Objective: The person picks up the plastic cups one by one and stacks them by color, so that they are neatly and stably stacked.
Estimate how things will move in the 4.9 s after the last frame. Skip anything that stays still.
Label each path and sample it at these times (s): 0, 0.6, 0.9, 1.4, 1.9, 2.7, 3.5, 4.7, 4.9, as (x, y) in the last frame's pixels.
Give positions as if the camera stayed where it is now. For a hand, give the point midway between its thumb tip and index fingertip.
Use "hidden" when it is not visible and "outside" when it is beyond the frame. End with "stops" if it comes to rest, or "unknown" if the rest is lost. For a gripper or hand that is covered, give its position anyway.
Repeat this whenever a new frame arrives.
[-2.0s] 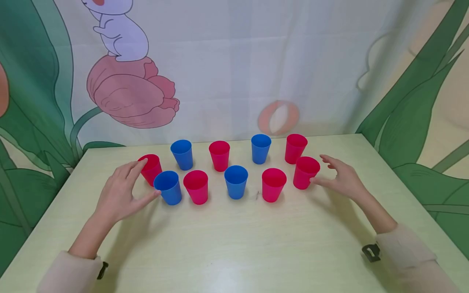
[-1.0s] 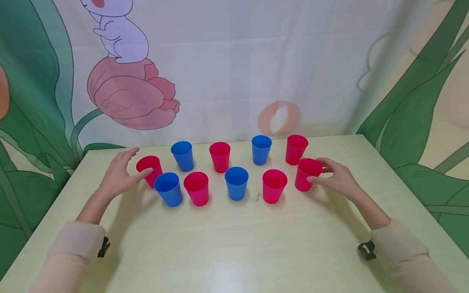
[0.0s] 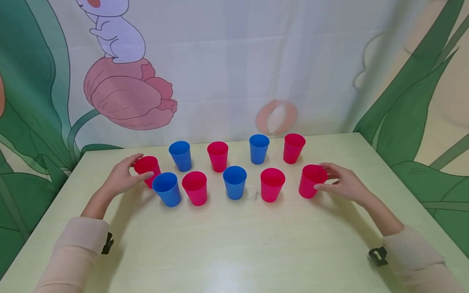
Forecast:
red plastic cup: (311, 181) (314, 186) (314, 186) (316, 187) (318, 188) (321, 192) stops
red plastic cup: (148, 170) (147, 171) (141, 169) (129, 159) (134, 152) (154, 154) (182, 170) (235, 181) (245, 183)
left hand: (154, 163) (153, 164) (147, 161) (133, 150) (138, 144) (158, 147) (184, 164) (235, 176) (245, 177)
right hand: (310, 174) (312, 178) (313, 177) (314, 177) (317, 177) (320, 182) stops

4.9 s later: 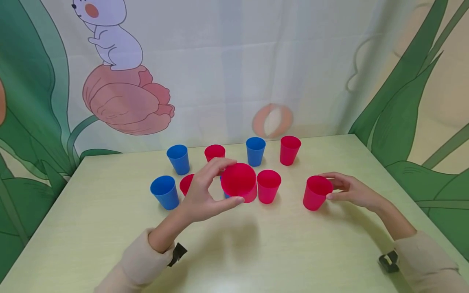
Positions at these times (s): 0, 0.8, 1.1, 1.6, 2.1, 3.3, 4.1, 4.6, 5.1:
red plastic cup: (317, 192) (317, 192) (317, 192) (317, 192) (316, 192) (315, 198) (314, 202) stops
red plastic cup: (240, 182) (271, 182) (276, 178) (285, 175) (293, 172) (316, 171) (321, 182) (319, 184) (318, 186)
left hand: (240, 177) (269, 176) (275, 172) (282, 168) (289, 165) (311, 164) (315, 174) (313, 176) (310, 178)

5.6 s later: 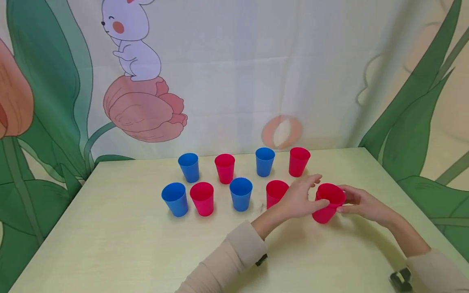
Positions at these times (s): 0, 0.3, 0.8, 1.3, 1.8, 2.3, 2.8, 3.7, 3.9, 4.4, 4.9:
red plastic cup: (276, 193) (276, 193) (276, 193) (276, 193) (276, 193) (281, 195) (282, 196) (284, 196) (286, 194) (289, 191) (295, 187)
left hand: (318, 187) (315, 190) (307, 193) (291, 188) (284, 185) (280, 186) (277, 188) (282, 187) (284, 186) (286, 182) (292, 177)

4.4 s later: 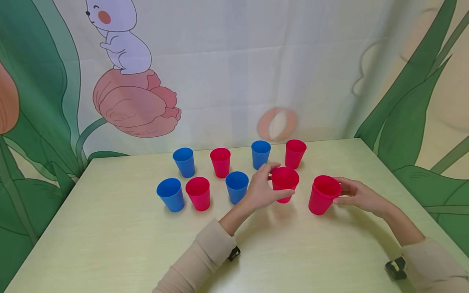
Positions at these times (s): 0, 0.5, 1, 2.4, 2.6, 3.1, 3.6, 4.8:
red plastic cup: (284, 184) (291, 179) (300, 173) (328, 168) (330, 170) (330, 176) (329, 181) (328, 185)
left hand: (283, 175) (288, 170) (297, 164) (323, 159) (325, 160) (326, 167) (324, 173) (315, 169)

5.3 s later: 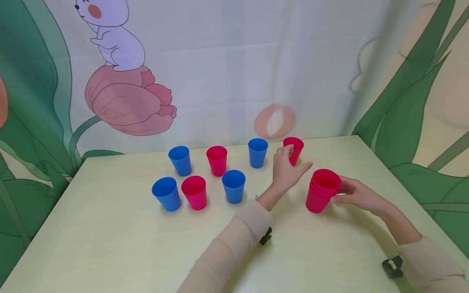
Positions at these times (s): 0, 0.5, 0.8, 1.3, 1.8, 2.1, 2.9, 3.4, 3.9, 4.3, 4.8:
red plastic cup: (294, 151) (294, 151) (294, 151) (294, 150) (292, 150) (294, 153) (299, 159) (297, 157) (300, 155) (304, 153) (312, 150)
left hand: (296, 153) (289, 144) (289, 142) (289, 144) (288, 144) (290, 146) (293, 150) (293, 150) (295, 147) (299, 146) (306, 144)

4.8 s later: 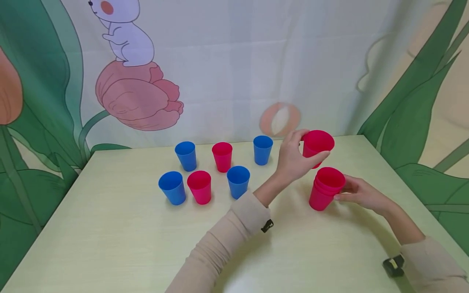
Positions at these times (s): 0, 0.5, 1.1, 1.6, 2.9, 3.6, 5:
red plastic cup: (317, 148) (323, 149) (331, 157) (335, 162) (330, 177) stops
left hand: (312, 142) (317, 142) (325, 149) (328, 154) (323, 171) (317, 171) (278, 186)

